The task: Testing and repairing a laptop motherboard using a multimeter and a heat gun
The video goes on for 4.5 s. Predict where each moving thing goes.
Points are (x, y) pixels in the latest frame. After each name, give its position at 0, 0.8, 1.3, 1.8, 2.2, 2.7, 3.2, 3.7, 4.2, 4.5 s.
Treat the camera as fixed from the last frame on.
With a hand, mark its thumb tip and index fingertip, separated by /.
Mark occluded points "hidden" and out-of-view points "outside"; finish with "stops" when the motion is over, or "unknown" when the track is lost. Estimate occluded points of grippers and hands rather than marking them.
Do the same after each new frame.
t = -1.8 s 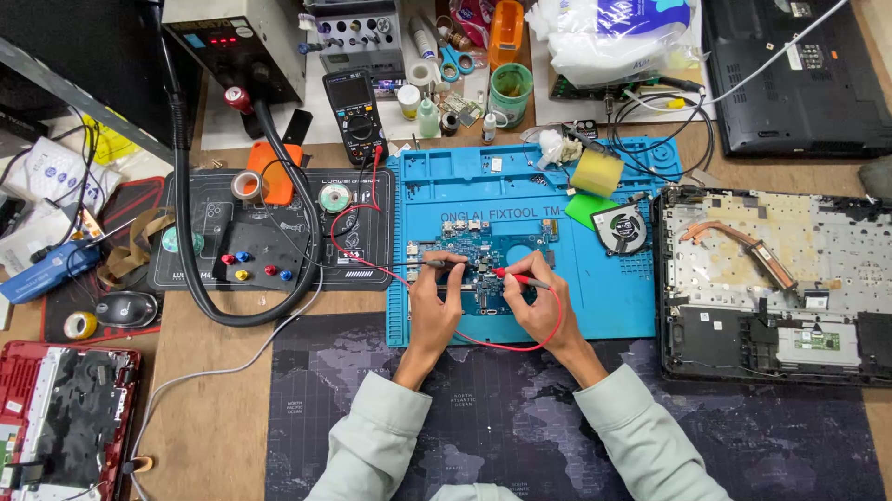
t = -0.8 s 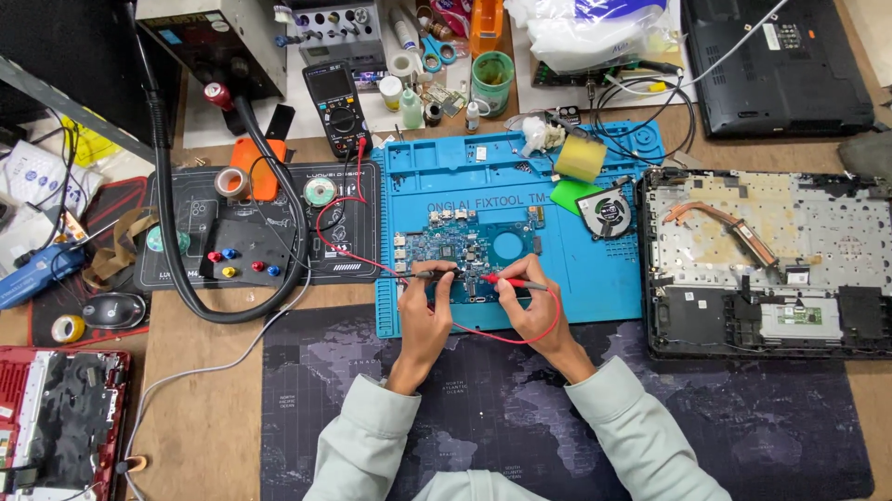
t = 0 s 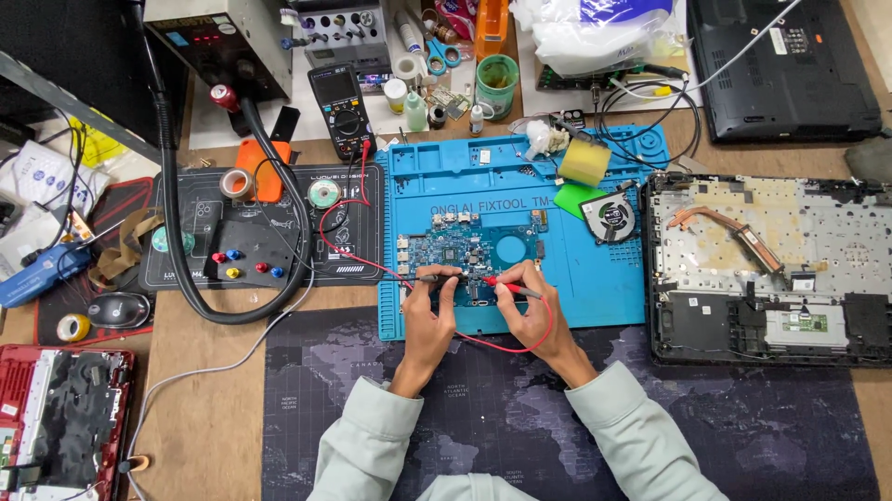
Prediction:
red multimeter probe: (511, 287) (514, 288) (563, 275) (555, 291) (553, 293) (550, 292) (549, 291) (543, 293) stops
black multimeter probe: (435, 278) (435, 278) (451, 274) (481, 269) (484, 263) (494, 240) (493, 241) (457, 270) (459, 280) (459, 280)
left hand: (448, 278)/(453, 275) (448, 277)/(453, 275) (466, 274)/(471, 270) (494, 271)/(502, 269) (495, 265)/(502, 267) (508, 250)/(512, 252) (506, 252)/(509, 255) (469, 272)/(478, 270) (473, 279)/(480, 276) (473, 279)/(482, 276)
right hand: (501, 284)/(501, 284) (500, 285)/(501, 284) (555, 272)/(549, 273) (546, 287)/(543, 288) (540, 289)/(537, 291) (539, 289)/(536, 292) (538, 290)/(535, 292) (532, 291)/(530, 292) stops

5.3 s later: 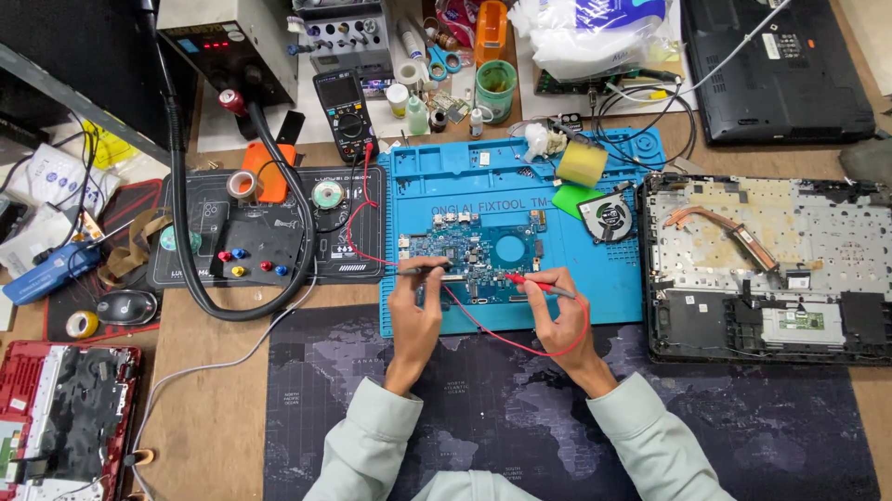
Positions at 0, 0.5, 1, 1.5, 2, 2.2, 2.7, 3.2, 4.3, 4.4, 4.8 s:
red multimeter probe: (538, 285) (459, 266) (453, 264) (452, 266) (451, 267) (450, 268) (452, 269) (456, 251) stops
black multimeter probe: (422, 270) (379, 263) (382, 266) (384, 267) (387, 267) (386, 267) (381, 264) (377, 250) (384, 252) stops
left hand: (435, 268)/(442, 263) (388, 263)/(393, 258) (393, 264)/(398, 259) (394, 265)/(399, 260) (398, 265)/(404, 260) (399, 265)/(402, 261) (391, 263)/(397, 262) (389, 248)/(394, 247) (396, 251)/(402, 248) stops
right hand: (529, 283)/(525, 284) (448, 265)/(444, 261) (445, 265)/(443, 261) (445, 265)/(443, 265) (442, 268)/(442, 267) (442, 267)/(440, 268) (442, 269)/(441, 268) (446, 248)/(445, 248) stops

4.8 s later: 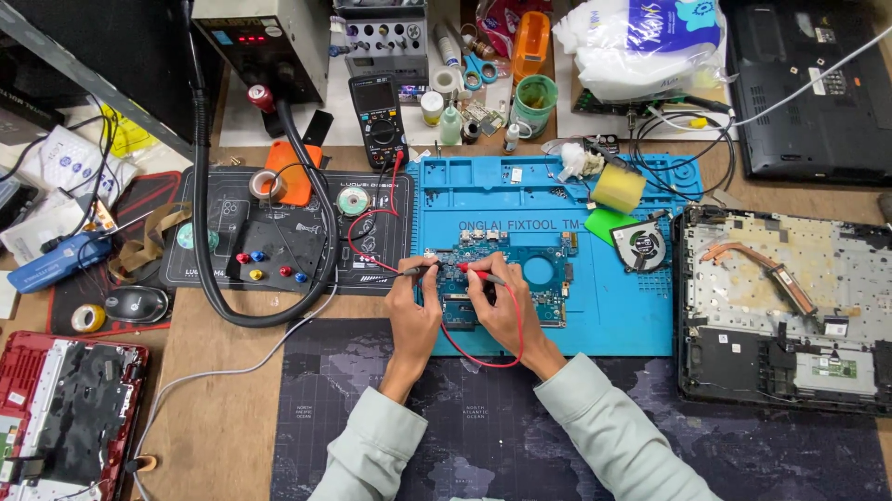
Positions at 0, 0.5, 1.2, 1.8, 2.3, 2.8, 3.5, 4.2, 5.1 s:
blue laptop motherboard: (496, 277) (496, 277) (496, 277) (496, 277) (495, 279) (497, 281) (467, 260) (493, 284) (488, 277)
red multimeter probe: (482, 274) (480, 278) (445, 296) (400, 345) (397, 345) (393, 346) (403, 346) (405, 305) (446, 336)
black multimeter probe: (417, 270) (422, 273) (331, 312) (373, 318) (366, 310) (361, 311) (382, 297) (401, 296) (419, 323)
left hand: (431, 267)/(435, 263) (437, 269)/(441, 265) (349, 315)/(358, 310) (383, 302)/(400, 316) (376, 297)/(394, 315) (367, 296)/(388, 315) (390, 282)/(407, 301) (410, 282)/(422, 312) (432, 306)/(454, 315)
right hand: (471, 269)/(470, 270) (469, 276)/(467, 279) (451, 299)/(432, 303) (408, 348)/(403, 321) (431, 327)/(421, 256) (432, 349)/(420, 276) (488, 335)/(507, 245) (562, 348)/(557, 279) (527, 356)/(527, 327)

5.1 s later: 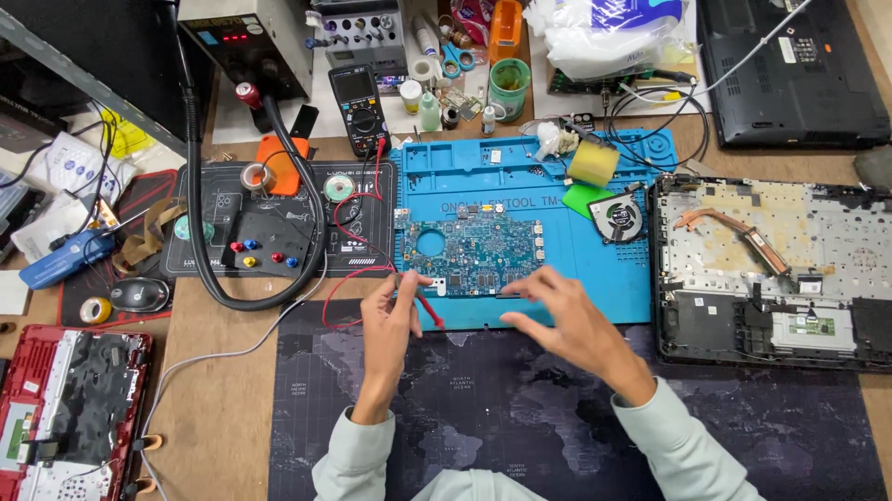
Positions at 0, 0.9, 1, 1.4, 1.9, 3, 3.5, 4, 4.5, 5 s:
red multimeter probe: (425, 303) (543, 293) (539, 287) (536, 277) (576, 251) (543, 258) (541, 257) (543, 255) (541, 256) (494, 269)
black multimeter probe: (399, 292) (352, 314) (360, 315) (411, 268) (465, 244) (465, 244) (468, 245) (466, 244) (440, 239) (366, 252)
left hand: (410, 275)/(432, 284) (353, 321)/(364, 329) (353, 311)/(366, 302) (413, 272)/(420, 248) (478, 247)/(478, 241) (474, 242)/(479, 242) (479, 244)/(483, 245) (479, 242)/(482, 244) (454, 239)/(454, 239) (374, 254)/(377, 248)
right hand: (503, 319)/(504, 294) (523, 278)/(515, 268) (522, 279)/(516, 263) (520, 269)/(523, 258) (567, 249)/(561, 242) (524, 261)/(522, 254) (521, 260)/(518, 253) (524, 257)/(518, 251) (522, 256)/(518, 250) (475, 269)/(471, 267)

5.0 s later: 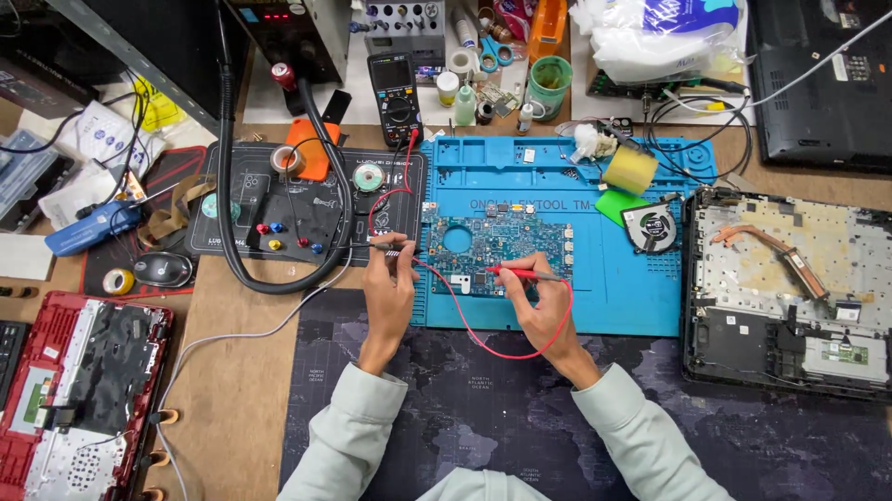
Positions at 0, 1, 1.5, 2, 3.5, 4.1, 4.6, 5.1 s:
red multimeter probe: (525, 273) (477, 230) (477, 228) (550, 220) (549, 244) (548, 243) (550, 243) (559, 258)
black multimeter probe: (394, 246) (391, 236) (394, 229) (430, 224) (478, 231) (479, 231) (480, 233) (479, 251)
left hand: (403, 248)/(406, 243) (400, 233)/(402, 231) (403, 225)/(404, 223) (441, 223)/(444, 220) (492, 232)/(495, 231) (491, 233)/(494, 233) (491, 233)/(496, 234) (492, 251)/(495, 250)
right hand: (506, 272)/(501, 269) (463, 231)/(459, 226) (464, 228)/(460, 225) (531, 219)/(534, 217) (529, 244)/(529, 242) (529, 245)/(528, 243) (531, 245)/(529, 242) (539, 261)/(537, 256)

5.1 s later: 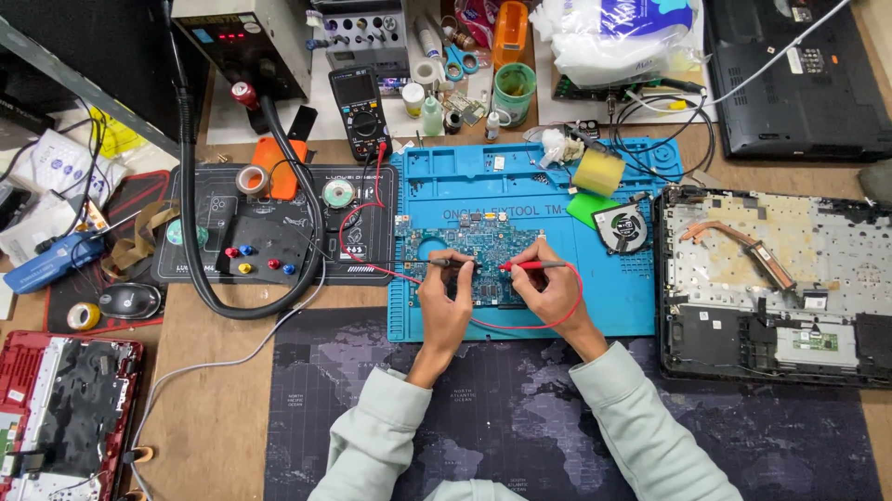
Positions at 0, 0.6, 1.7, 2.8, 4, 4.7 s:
red multimeter probe: (532, 264) (529, 266) (535, 270) (532, 271) (459, 298) (563, 242)
black multimeter probe: (452, 263) (453, 265) (458, 271) (461, 269) (477, 301) (548, 241)
left hand: (464, 262)/(468, 262) (466, 264)/(469, 263) (476, 271)/(478, 271) (476, 271)/(478, 269) (458, 320)/(453, 272) (507, 327)/(489, 280)
right hand: (513, 268)/(511, 264) (511, 270)/(510, 266) (515, 277)/(512, 274) (512, 275)/(509, 275) (470, 305)/(465, 309) (542, 248)/(521, 239)

